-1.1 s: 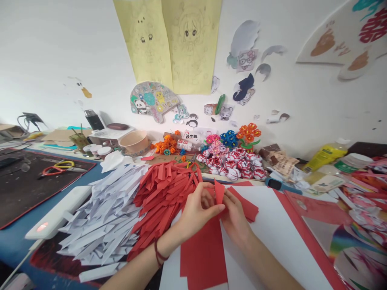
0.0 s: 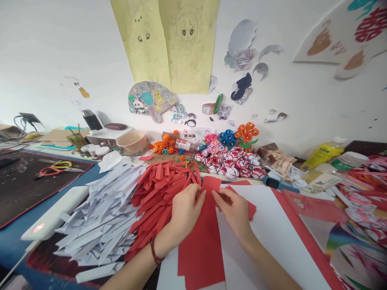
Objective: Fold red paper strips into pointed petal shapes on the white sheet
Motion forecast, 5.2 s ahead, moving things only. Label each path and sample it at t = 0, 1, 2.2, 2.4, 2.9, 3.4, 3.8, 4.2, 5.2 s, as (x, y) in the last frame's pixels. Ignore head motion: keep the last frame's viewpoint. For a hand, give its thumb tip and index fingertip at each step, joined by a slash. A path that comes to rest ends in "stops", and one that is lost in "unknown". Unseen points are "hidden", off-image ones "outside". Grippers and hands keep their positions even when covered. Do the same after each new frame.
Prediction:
small red paper strip: (211, 186) (217, 188) (204, 205) (204, 207) (203, 211) (204, 211) (205, 210) (205, 210) (201, 214)
left hand: (202, 192)/(202, 196) (202, 199)/(216, 187) (206, 192)/(207, 195) (206, 192)/(206, 197) (206, 191)/(206, 202) (207, 193)/(207, 188) (209, 194)/(208, 194) (208, 191)/(205, 195) (205, 194)/(204, 196)
right hand: (213, 191)/(214, 197) (217, 190)/(213, 200) (208, 201)/(211, 215) (208, 202)/(212, 218) (207, 205)/(212, 220) (208, 202)/(212, 215) (209, 204)/(215, 215) (208, 205)/(212, 216) (207, 208)/(213, 219)

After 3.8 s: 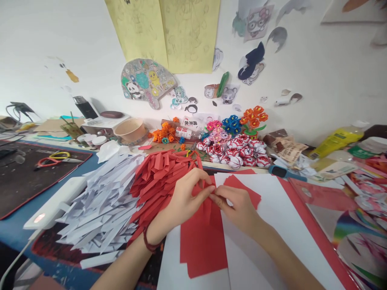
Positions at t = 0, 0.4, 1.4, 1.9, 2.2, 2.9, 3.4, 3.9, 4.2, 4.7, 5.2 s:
small red paper strip: (207, 201) (207, 202) (203, 205) (203, 205) (203, 205) (205, 205) (206, 205) (206, 206) (209, 209) (208, 210) (211, 219)
left hand: (212, 186)/(211, 185) (211, 181)/(208, 185) (208, 184)/(206, 187) (206, 185)/(205, 187) (206, 186)/(205, 188) (208, 185)/(207, 188) (210, 181)/(210, 188) (209, 181)/(206, 193) (211, 186)/(206, 196) (212, 187)/(206, 199) (210, 187)/(202, 200)
right hand: (212, 196)/(218, 206) (210, 196)/(215, 207) (209, 199)/(215, 210) (210, 199)/(215, 210) (211, 200)/(215, 210) (212, 193)/(209, 199) (215, 190)/(217, 199) (215, 191)/(215, 200) (216, 190)/(216, 198) (215, 190)/(217, 199) (214, 192)/(220, 205)

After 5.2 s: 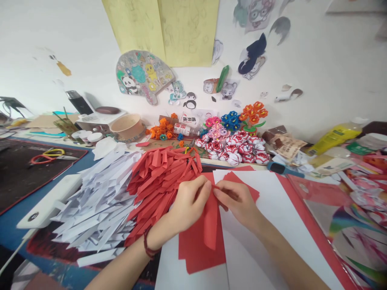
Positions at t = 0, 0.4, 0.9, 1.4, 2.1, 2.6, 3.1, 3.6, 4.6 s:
small red paper strip: (210, 216) (207, 216) (209, 208) (225, 187) (222, 187) (210, 206) (223, 186) (222, 188) (212, 190)
left hand: (209, 184)/(201, 197) (211, 186)/(202, 198) (215, 186)/(203, 198) (218, 191)/(208, 206) (208, 177)/(209, 197) (212, 185)/(206, 198) (208, 195)/(206, 202) (210, 185)/(209, 180) (205, 186)/(208, 176)
right hand: (213, 189)/(219, 202) (212, 190)/(218, 203) (218, 184)/(220, 197) (235, 171)/(233, 180) (235, 170)/(234, 182) (216, 182)/(214, 188) (235, 170)/(233, 175) (231, 172)/(233, 179) (214, 185)/(209, 184)

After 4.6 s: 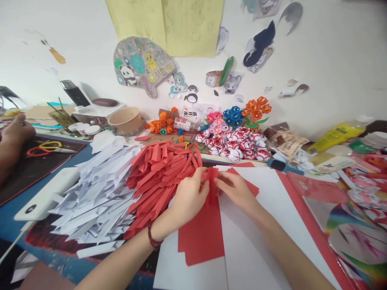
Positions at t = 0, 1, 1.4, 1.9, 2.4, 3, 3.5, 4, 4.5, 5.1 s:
small red paper strip: (212, 185) (211, 201) stops
left hand: (205, 182)/(208, 172) (203, 184)/(201, 188) (206, 185)/(203, 191) (206, 186)/(204, 190) (204, 187)/(203, 192) (203, 188)/(203, 192) (201, 192)/(207, 182) stops
right hand: (214, 180)/(210, 179) (216, 185)/(223, 197) (216, 184)/(217, 188) (219, 184)/(215, 189) (218, 187)/(214, 185) (219, 189)/(213, 183) stops

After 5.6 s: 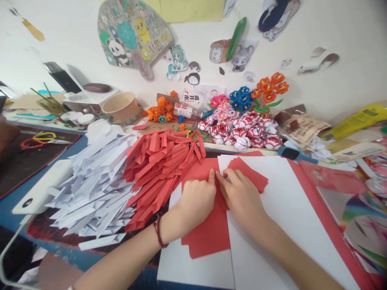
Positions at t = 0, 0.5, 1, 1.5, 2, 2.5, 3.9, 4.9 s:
left hand: (204, 190)/(211, 169) (202, 189)/(204, 188) (204, 183)/(213, 169) (203, 185)/(213, 170) (202, 188)/(213, 170) (203, 183)/(211, 168) (216, 173)/(210, 178) (213, 169)/(213, 176)
right hand: (224, 182)/(217, 174) (223, 182)/(217, 173) (225, 183)/(218, 174) (223, 182)/(217, 174) (226, 186)/(222, 183) (226, 186)/(226, 192) (228, 174)/(234, 184) (221, 180)/(224, 189)

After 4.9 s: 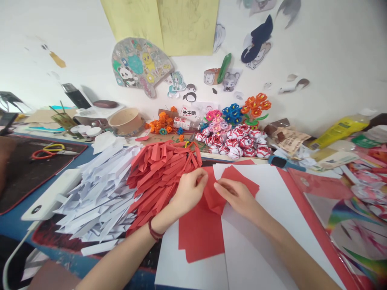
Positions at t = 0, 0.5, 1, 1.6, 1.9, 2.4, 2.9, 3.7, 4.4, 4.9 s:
small red paper strip: (215, 196) (215, 199) (214, 202) (214, 202) (214, 203) (215, 204) (215, 204) (215, 204) stops
left hand: (207, 176)/(208, 183) (207, 183)/(204, 191) (206, 188)/(206, 191) (207, 186)/(209, 188) (206, 189)/(205, 194) (203, 194)/(209, 185) (200, 198)/(210, 183) (199, 200)/(210, 183) (198, 199)/(209, 184) (204, 198)/(212, 187)
right hand: (214, 186)/(218, 195) (221, 185)/(226, 197) (220, 187)/(222, 187) (218, 188)/(217, 186) (218, 191)/(215, 186) (220, 194)/(214, 185) (221, 194)/(215, 186) (221, 194)/(214, 186) (222, 193)/(215, 188) (221, 192)/(217, 187)

